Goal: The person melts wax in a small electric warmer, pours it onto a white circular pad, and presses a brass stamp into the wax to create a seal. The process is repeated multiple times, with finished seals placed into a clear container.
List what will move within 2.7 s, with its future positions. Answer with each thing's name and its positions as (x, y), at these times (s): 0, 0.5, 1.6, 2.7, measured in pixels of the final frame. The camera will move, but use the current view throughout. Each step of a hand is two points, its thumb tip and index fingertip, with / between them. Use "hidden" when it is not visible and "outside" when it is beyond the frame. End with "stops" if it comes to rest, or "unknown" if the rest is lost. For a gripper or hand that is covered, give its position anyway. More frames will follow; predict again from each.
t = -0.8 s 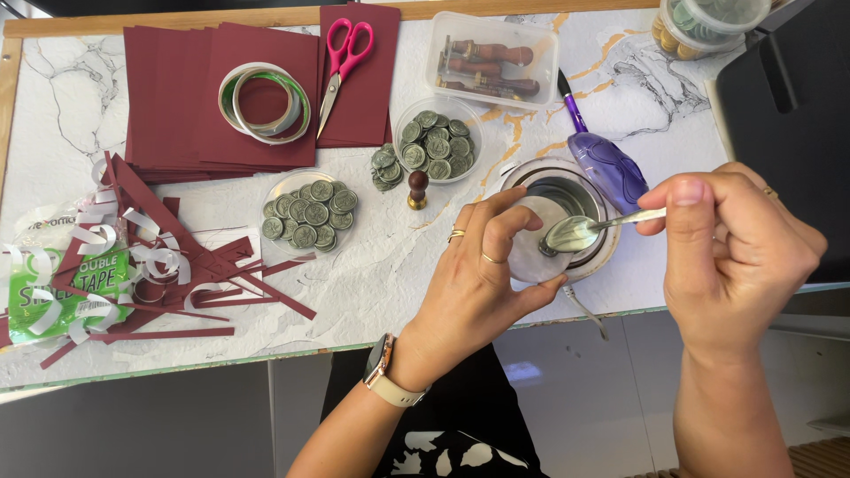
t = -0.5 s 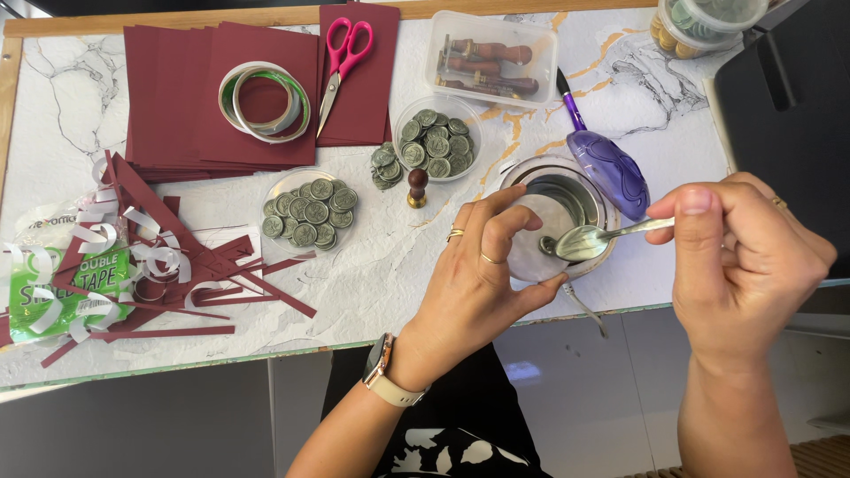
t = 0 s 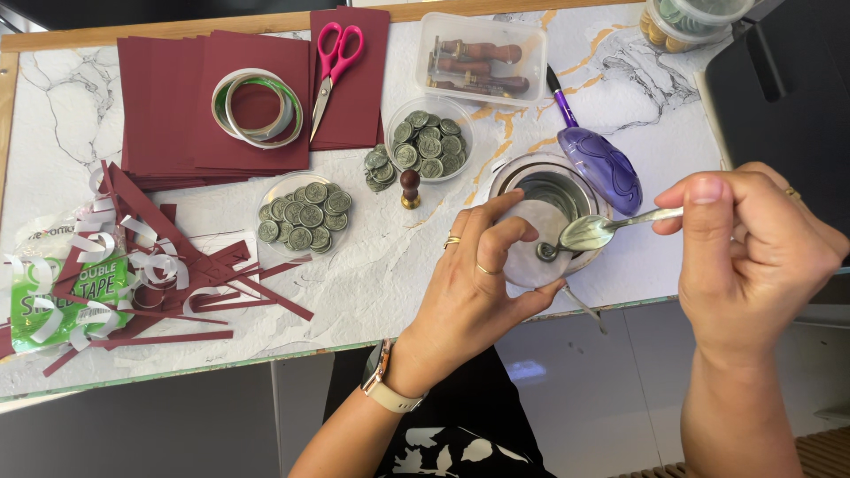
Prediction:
white circular pad: (534, 244) (530, 244) (483, 230) (374, 279)
metal spoon: (627, 222) (619, 231) (609, 212) (571, 224)
left hand: (560, 283)/(526, 230) (556, 284)/(522, 231) (518, 267)/(460, 245) (386, 316)/(373, 257)
right hand: (708, 171)/(672, 212) (690, 182)/(655, 213) (678, 176)/(642, 199) (643, 162)/(634, 139)

